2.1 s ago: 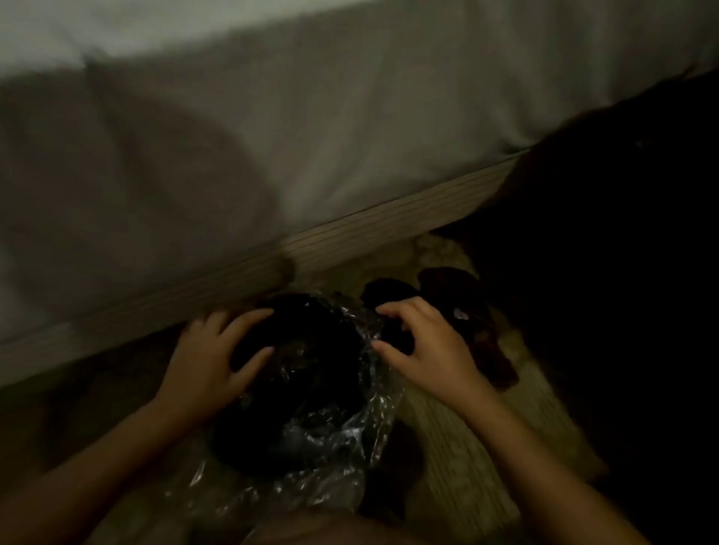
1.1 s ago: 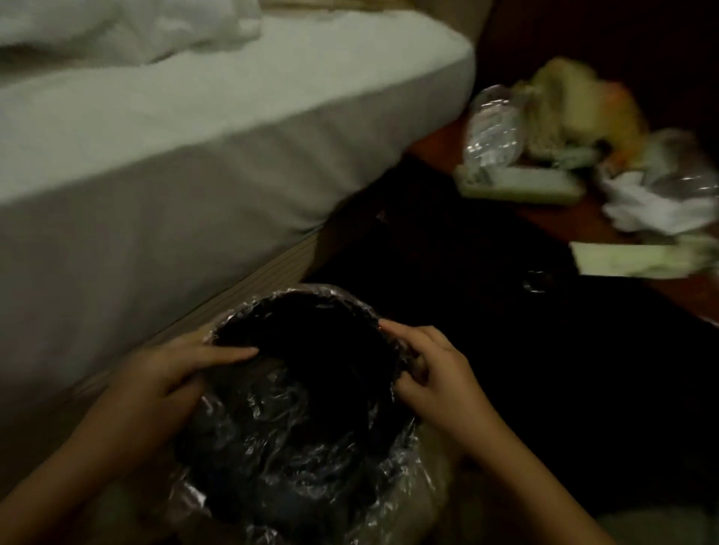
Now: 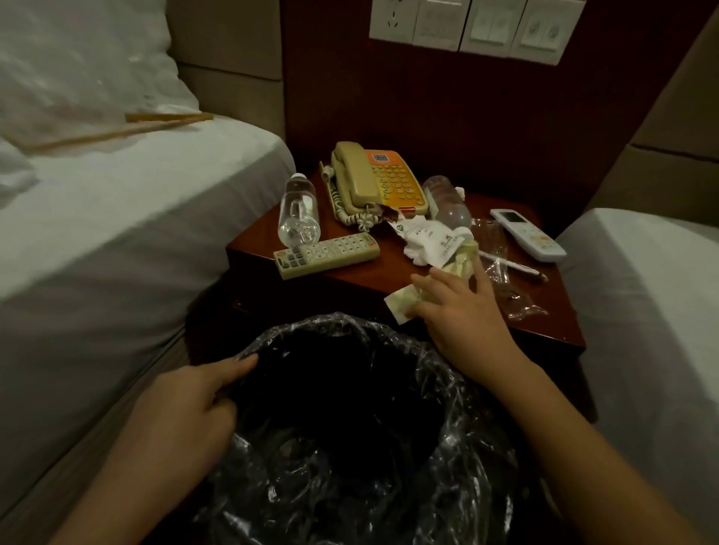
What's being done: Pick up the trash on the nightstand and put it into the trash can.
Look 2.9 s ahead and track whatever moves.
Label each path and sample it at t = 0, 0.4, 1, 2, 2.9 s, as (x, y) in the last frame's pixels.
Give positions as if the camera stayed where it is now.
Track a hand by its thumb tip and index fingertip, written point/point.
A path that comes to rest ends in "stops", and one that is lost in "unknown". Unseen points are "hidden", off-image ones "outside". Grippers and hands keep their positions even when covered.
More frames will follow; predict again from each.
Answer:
black trash can with clear liner: (343, 433) (356, 402) (364, 379) (391, 397) (435, 413)
yellow paper strip: (427, 288) (423, 271) (333, 427) (333, 427) hidden
white printed wrapper: (429, 237) (429, 237) (410, 224) (380, 404) (410, 479)
left hand: (218, 400)/(264, 344) (235, 384)/(275, 327) (247, 368)/(273, 302) (289, 387)/(289, 314) (334, 388)/(337, 324)
right hand: (434, 335)/(414, 318) (430, 278)/(428, 268) (416, 256)/(402, 221) (430, 450)/(373, 390) (528, 286)/(519, 278)

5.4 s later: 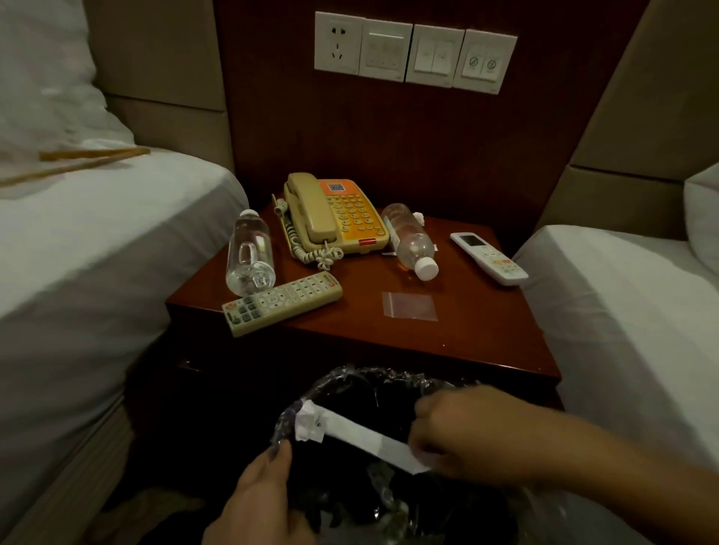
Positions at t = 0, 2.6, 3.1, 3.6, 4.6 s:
long narrow white wrapper: (362, 437) (400, 509) stops
right hand: (421, 442)/(407, 436) (439, 447)/(429, 440) unknown

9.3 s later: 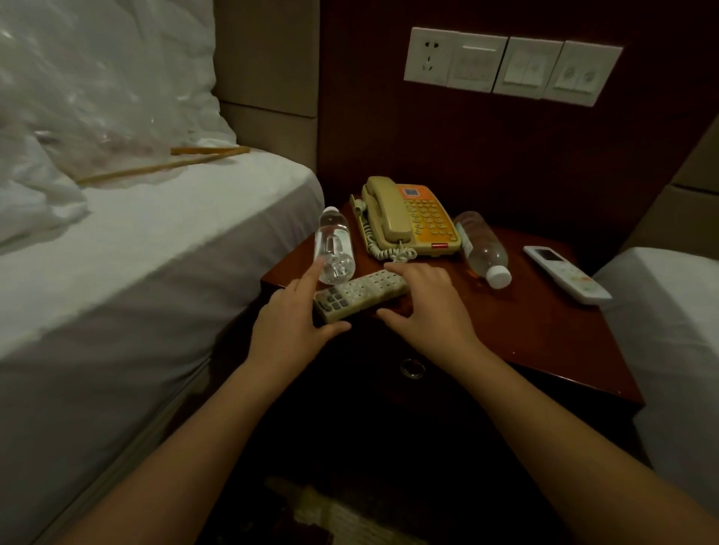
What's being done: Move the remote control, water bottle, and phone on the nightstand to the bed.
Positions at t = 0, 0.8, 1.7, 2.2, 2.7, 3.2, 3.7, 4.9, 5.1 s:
beige TV remote: (359, 294) (554, 303) outside stops
white air conditioner remote: (566, 274) (566, 274) (570, 266) (689, 259) outside stops
clear water bottle: (334, 247) (334, 247) (334, 247) (334, 247) (334, 247) (334, 247) (334, 247) (347, 221) (394, 234)
clear water bottle with label: (482, 248) (482, 248) (482, 248) (482, 248) (482, 248) (485, 246) (496, 267) (499, 268) (507, 271)
left hand: (354, 325)/(322, 250) (537, 317)/(533, 257) (587, 329)/(568, 301) (579, 334)/(560, 323) (585, 331)/(566, 323) (586, 321)/(566, 318) (409, 215)/(406, 204) (371, 241)/(332, 204) (420, 261)/(378, 212)
right hand: (376, 306)/(385, 256) (542, 334)/(541, 276) (552, 290)/(576, 261) (684, 272)/outside (582, 268)/(581, 222) (495, 271)/(464, 255) (517, 328)/(483, 285) (510, 331)/(484, 281) (508, 329)/(491, 274)

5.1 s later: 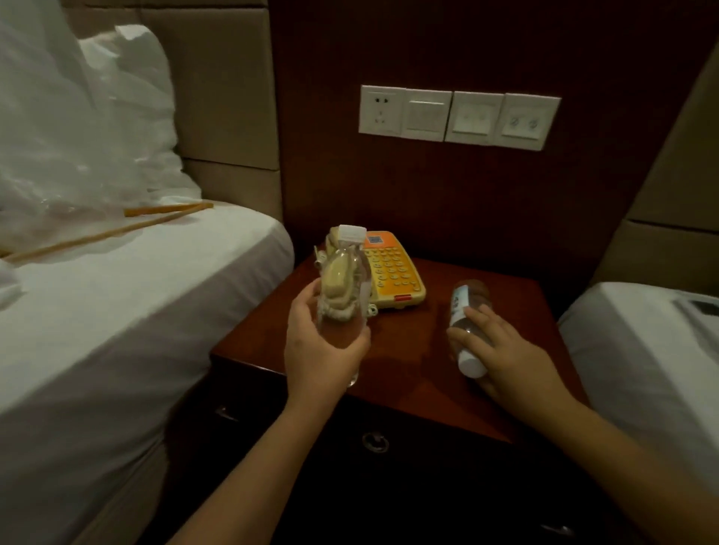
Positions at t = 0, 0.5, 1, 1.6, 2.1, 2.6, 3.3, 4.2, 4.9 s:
clear water bottle: (343, 301) (426, 319) (443, 316) (463, 316) (494, 319) (713, 353) outside hidden hidden
clear water bottle with label: (471, 324) (538, 313) (542, 318) outside outside outside hidden hidden hidden
left hand: (373, 328)/(325, 279) (466, 357)/(418, 304) (481, 357)/(438, 302) (514, 352)/(464, 300) (548, 361)/(516, 313) outside outside (377, 305)/(343, 268) (368, 275)/(339, 264)
right hand: (477, 388)/(453, 331) (531, 271)/(549, 267) (521, 279)/(548, 258) (704, 321)/outside outside outside outside (481, 315)/(489, 289) (390, 271)/(413, 260)

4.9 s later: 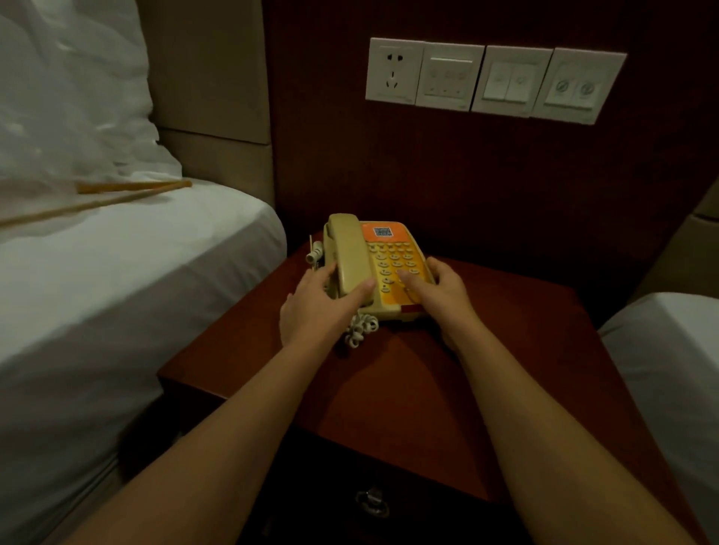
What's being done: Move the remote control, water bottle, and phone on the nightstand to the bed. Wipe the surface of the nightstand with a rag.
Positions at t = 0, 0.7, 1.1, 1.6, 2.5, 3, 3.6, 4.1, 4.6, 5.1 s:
beige and orange telephone: (375, 266) (402, 294) (605, 330) outside outside outside outside hidden hidden hidden
left hand: (370, 276)/(335, 259) (409, 329)/(354, 292) outside/(595, 315) outside outside outside outside outside/(171, 322) outside outside
right hand: (398, 270)/(426, 257) (466, 310)/(473, 296) outside outside outside outside outside outside/(287, 379) outside outside

